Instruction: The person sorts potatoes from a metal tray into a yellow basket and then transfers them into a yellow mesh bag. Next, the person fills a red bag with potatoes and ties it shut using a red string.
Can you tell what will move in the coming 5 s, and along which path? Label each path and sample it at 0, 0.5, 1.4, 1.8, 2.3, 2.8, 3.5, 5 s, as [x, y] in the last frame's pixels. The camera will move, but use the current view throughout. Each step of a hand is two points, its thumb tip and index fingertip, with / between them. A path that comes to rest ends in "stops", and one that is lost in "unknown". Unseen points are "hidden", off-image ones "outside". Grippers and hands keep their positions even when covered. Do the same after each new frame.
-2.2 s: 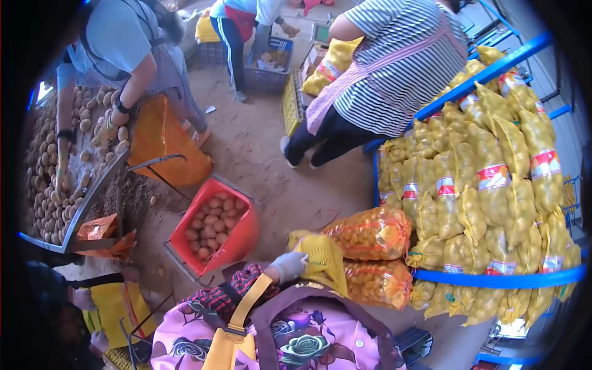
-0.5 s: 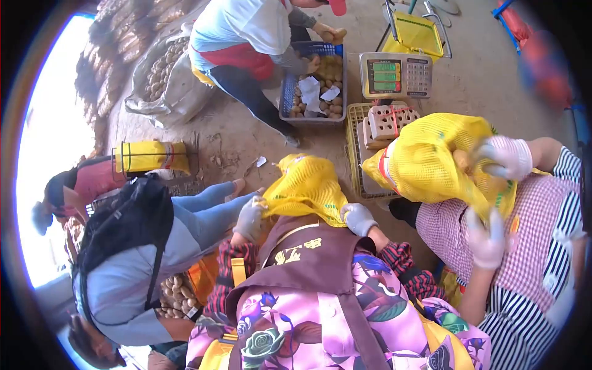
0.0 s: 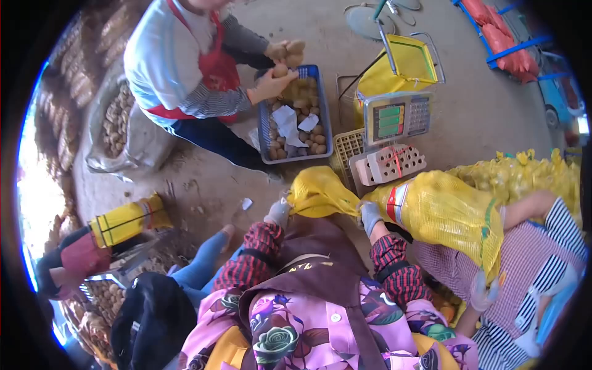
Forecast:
yellow mesh bag of potatoes: [320, 192] [318, 180] [303, 168] stops
left hand: [290, 202]/[290, 205] [277, 188]/[276, 181] [304, 337]/[304, 335] [343, 356]/[342, 353] [365, 361]/[364, 358] outside outside [307, 364]/[306, 361]
right hand: [360, 204]/[354, 205] [352, 193]/[346, 190] [313, 254]/[309, 254] [280, 316]/[281, 313] [291, 345]/[289, 339] [301, 349]/[297, 340] [319, 344]/[320, 338] outside

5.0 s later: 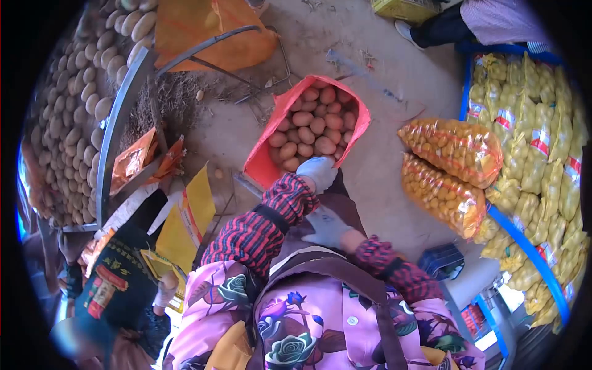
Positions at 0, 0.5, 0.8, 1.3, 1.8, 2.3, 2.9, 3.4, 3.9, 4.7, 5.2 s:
red bag of potatoes: [309, 129] [309, 132] [312, 135] [317, 129] [347, 146] [375, 193] [400, 277] [420, 284] [445, 285] [460, 273] [454, 264]
left hand: [335, 171]/[331, 169] [341, 176]/[332, 174] [320, 159]/[312, 138] [265, 101]/[268, 99] [327, 128]/[332, 144] [390, 217]/[386, 231] [418, 269]/[412, 270] [441, 287]/[441, 286] [467, 285]/[469, 285] [477, 270]/[476, 271] [464, 270]/[467, 268]
right hand: [304, 231]/[303, 211] [322, 200]/[317, 197] [343, 164]/[351, 153] [382, 149]/[380, 137] [407, 153]/[396, 144] [395, 214]/[393, 213] [391, 313]/[392, 312] [404, 302]/[408, 301] [437, 302]/[437, 300] [453, 289]/[453, 286] [452, 276]/[451, 273]

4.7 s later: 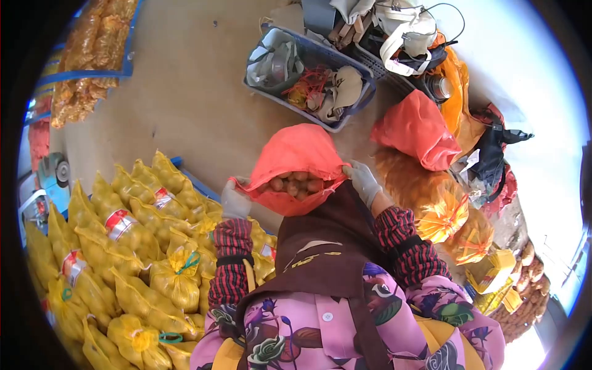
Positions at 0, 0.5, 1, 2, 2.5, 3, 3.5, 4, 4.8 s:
red bag of potatoes: [296, 169] [292, 158] [276, 139] [286, 143] [284, 144] [286, 146] [282, 169] stops
red string: hidden hidden hidden hidden [307, 91] [308, 90] [251, 118] [148, 169] [76, 211]
left hand: [239, 181]/[243, 180] [277, 157]/[264, 154] [277, 161]/[261, 155] [270, 152]/[258, 148] [270, 152]/[260, 151] [270, 155]/[259, 151] [258, 150]/[248, 126] [135, 189]/[153, 178] [98, 198]/[124, 188]
right hand: [342, 166]/[337, 167] [328, 187]/[325, 185] [300, 164]/[305, 164] [322, 96]/[322, 97] [303, 106]/[304, 103] [331, 95]/[323, 92] [272, 144]/[268, 137] [164, 162]/[169, 163] unknown

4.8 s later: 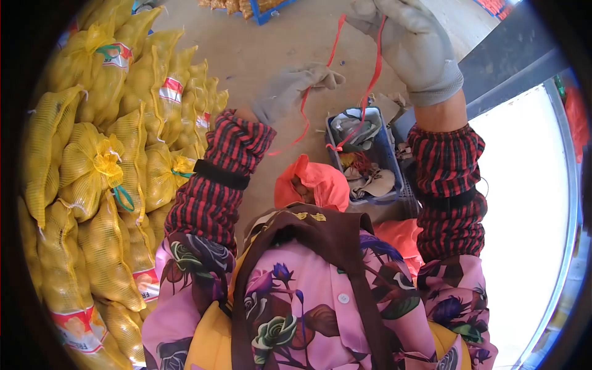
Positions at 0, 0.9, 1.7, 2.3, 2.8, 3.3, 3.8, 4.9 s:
red string: [356, 65] [359, 57] [337, 72] [350, 91] [340, 101] [338, 94] [348, 90] [340, 125]
left hand: [317, 67]/[327, 86] [368, 74]/[340, 13] [329, 89]/[334, 117] [333, 110]/[329, 144] [333, 80]/[345, 94] [275, 27]/[280, 31] [286, 14]/[291, 25] [312, 131]/[321, 134]
right hand: outside [354, 21]/[334, 11] [372, 61]/[363, 47] [350, 103]/[333, 114] [342, 112]/[335, 124] [375, 147]/[364, 158] [382, 158]/[379, 153] [355, 130]/[354, 127]

